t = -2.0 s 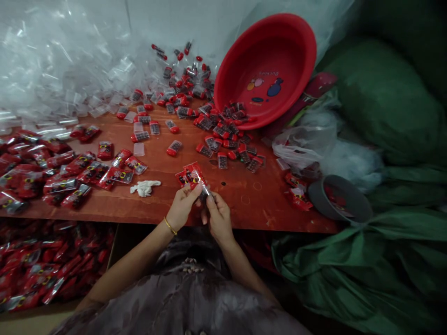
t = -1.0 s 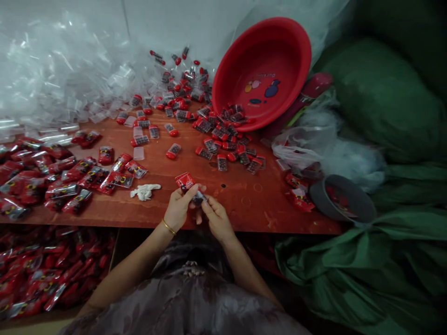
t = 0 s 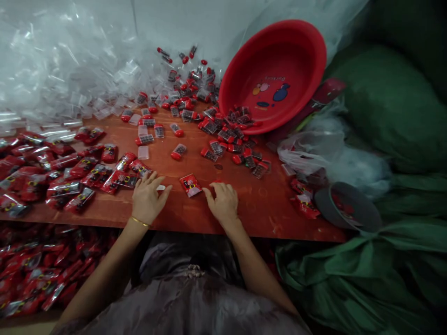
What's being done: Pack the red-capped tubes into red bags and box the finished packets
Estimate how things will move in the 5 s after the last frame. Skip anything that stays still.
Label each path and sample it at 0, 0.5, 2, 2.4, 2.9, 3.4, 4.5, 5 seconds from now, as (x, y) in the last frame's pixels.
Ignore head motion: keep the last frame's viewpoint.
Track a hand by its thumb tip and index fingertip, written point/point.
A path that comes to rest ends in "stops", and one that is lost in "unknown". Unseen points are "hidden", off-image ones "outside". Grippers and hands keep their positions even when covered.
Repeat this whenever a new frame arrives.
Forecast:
red printed bag: (190, 184) (190, 183) (192, 166) (200, 167) (196, 167) (191, 174) (202, 192) (209, 206)
red-capped tube: hidden hidden hidden hidden hidden (220, 188) (228, 206) (221, 220)
left hand: (171, 186)/(166, 179) (165, 190)/(165, 190) (186, 174)/(187, 177) (183, 175)/(181, 169) (184, 171)/(183, 170) (194, 177)/(195, 180) (203, 189)/(196, 192) (208, 199)/(205, 198)
right hand: (204, 189)/(209, 187) (196, 185)/(200, 184) (193, 169)/(195, 183) (202, 167)/(202, 179) (199, 167)/(200, 179) (197, 178)/(196, 189) (224, 213)/(228, 200) (216, 227)/(216, 213)

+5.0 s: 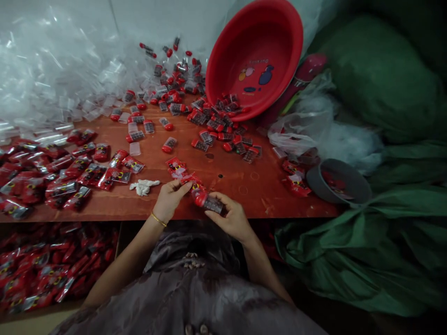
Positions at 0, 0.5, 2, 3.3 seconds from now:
red printed bag: (198, 192) (199, 176) (199, 174) (203, 170)
red-capped tube: (211, 204) (210, 194) (209, 193) (211, 186)
left hand: (196, 184)/(194, 184) (206, 192)/(200, 187) (203, 183)/(200, 177) (208, 185)/(208, 185)
right hand: (207, 211)/(206, 198) (207, 200)/(209, 187) (205, 201)/(209, 187) (206, 193)/(210, 181)

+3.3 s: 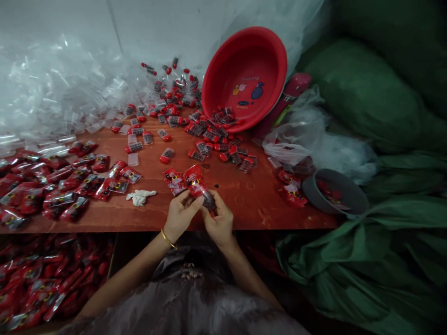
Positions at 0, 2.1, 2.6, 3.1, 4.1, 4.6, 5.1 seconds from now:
red printed bag: (196, 181) (177, 187) (152, 187) (125, 188) (75, 196) hidden hidden
red-capped tube: (205, 197) hidden hidden (130, 193) hidden hidden hidden
left hand: (201, 196)/(202, 196) (186, 187)/(201, 190) unknown

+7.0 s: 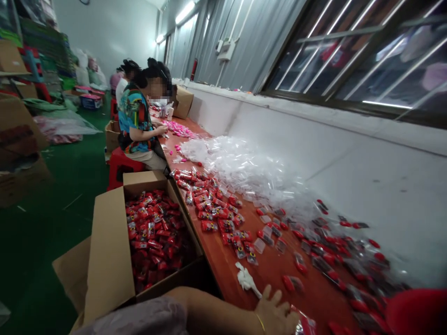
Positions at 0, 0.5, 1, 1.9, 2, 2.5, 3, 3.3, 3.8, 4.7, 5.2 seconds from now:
red printed bag: (303, 323) outside outside outside outside outside outside outside outside outside outside
left hand: outside/(301, 314) (321, 326)/(316, 331) (317, 333)/(318, 328) outside outside outside outside outside outside outside outside

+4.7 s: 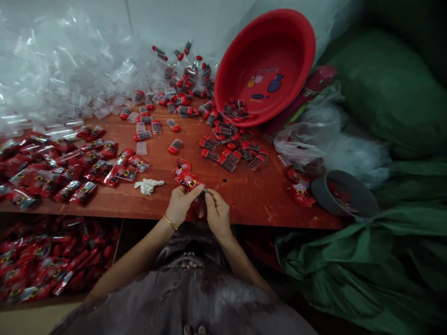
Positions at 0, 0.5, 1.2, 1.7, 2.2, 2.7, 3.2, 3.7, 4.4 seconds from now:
red printed bag: (191, 183) (190, 184) (195, 179) (202, 178) (183, 192) stops
red-capped tube: (200, 195) (200, 197) (201, 194) (205, 193) (226, 192) (226, 194) (226, 195) (224, 191) (212, 203)
red printed bag: hidden hidden hidden hidden (183, 171) (183, 171) (183, 171) (183, 171) (191, 177)
left hand: (203, 186)/(202, 191) (209, 187)/(211, 194) (203, 186)/(207, 193) (205, 187)/(205, 195) (218, 198)/(224, 189) (217, 200)/(222, 192) (216, 202)/(222, 191) (221, 188)/(223, 194) (195, 174)/(198, 182)
right hand: (207, 193)/(200, 193) (205, 194)/(197, 198) (207, 192)/(198, 194) (212, 193)/(204, 195) (222, 197)/(219, 189) (221, 200)/(220, 194) (216, 200)/(219, 195) (214, 200)/(215, 195) (205, 205)/(208, 210)

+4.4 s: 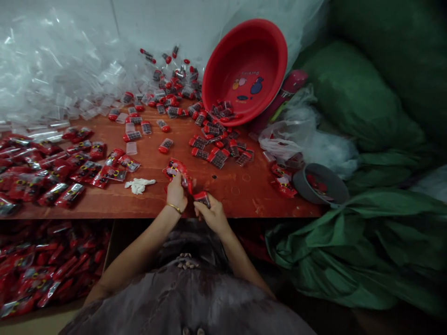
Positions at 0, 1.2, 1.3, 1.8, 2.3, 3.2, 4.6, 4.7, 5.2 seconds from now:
red-capped tube: (203, 198) (197, 203) (201, 199) (206, 198) (209, 197) (201, 189) hidden hidden hidden
red printed bag: (182, 175) (202, 177) (197, 174) (196, 177) (198, 183) (191, 180) hidden hidden hidden
red-capped tube: hidden hidden hidden hidden hidden hidden (215, 164) (211, 167) (212, 175)
left hand: (185, 171)/(188, 178) (204, 174)/(199, 181) (198, 170)/(195, 176) (199, 173)/(194, 180) (201, 179)/(198, 185) (204, 180)/(201, 182) (89, 156)/(108, 156) (138, 172)/(137, 170) (177, 184)/(176, 187)
right hand: (196, 200)/(199, 205) (194, 207)/(191, 207) (202, 203)/(194, 198) (206, 206)/(208, 187) (205, 203)/(208, 186) (207, 198)/(205, 194) (211, 169)/(215, 159) (210, 173)/(212, 164) (203, 185)/(201, 179)

